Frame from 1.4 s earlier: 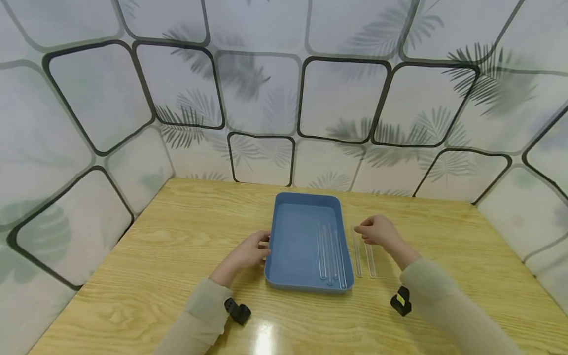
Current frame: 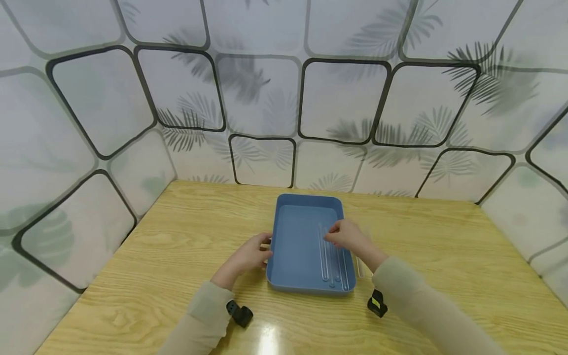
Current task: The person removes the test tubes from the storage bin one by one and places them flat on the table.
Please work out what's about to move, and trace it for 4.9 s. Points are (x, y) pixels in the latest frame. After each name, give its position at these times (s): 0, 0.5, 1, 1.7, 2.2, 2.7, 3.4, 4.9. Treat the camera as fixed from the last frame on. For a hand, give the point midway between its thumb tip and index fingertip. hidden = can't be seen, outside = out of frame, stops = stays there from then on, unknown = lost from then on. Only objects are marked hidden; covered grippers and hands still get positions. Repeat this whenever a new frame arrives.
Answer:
right hand: (326, 235) (323, 241) (322, 246) (323, 246) (328, 247) (329, 247) (323, 247) (309, 251)

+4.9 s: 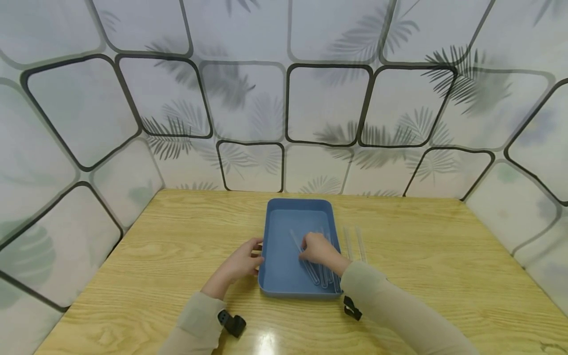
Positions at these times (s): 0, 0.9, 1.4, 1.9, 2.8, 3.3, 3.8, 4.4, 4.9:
clear glass test tube: (304, 256) (304, 254) (309, 250) (313, 248) (308, 238) (310, 234) (322, 234) (339, 236) (353, 236)
right hand: (300, 254) (301, 250) (307, 246) (311, 244) (307, 236) (310, 231) (321, 231) (341, 234) (354, 231)

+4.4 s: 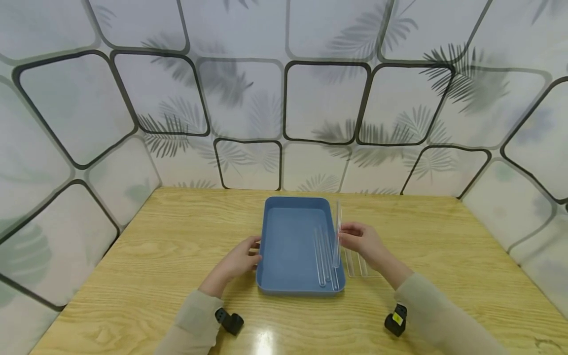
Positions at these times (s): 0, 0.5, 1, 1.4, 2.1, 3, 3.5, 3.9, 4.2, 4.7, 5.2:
clear glass test tube: (337, 235) (351, 234) (365, 236) (372, 238) (376, 244) (373, 250) stops
right hand: (339, 232) (352, 230) (364, 231) (372, 234) (374, 242) (372, 248) stops

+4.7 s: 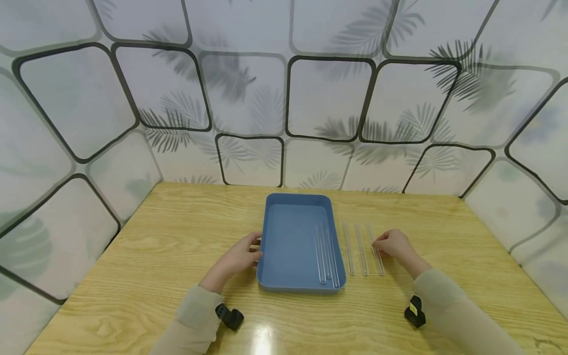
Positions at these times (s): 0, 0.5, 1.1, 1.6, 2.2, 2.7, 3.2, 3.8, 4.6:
right hand: (374, 246) (375, 246) (377, 242) (369, 234) (347, 234) (328, 234) (320, 243) (322, 246) (311, 249)

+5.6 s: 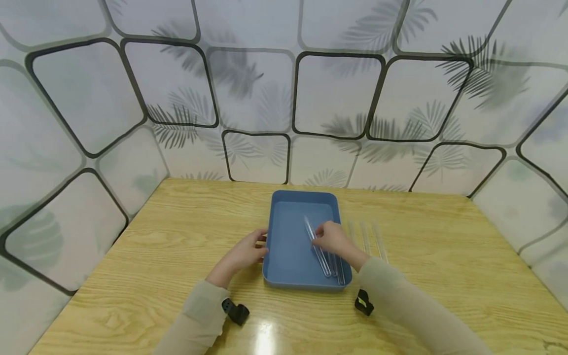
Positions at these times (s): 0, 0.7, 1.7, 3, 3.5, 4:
clear glass test tube: (317, 247) (318, 231) (350, 233) (395, 243) stops
right hand: (313, 239) (317, 227) (350, 225) (391, 236) (391, 240) (391, 241)

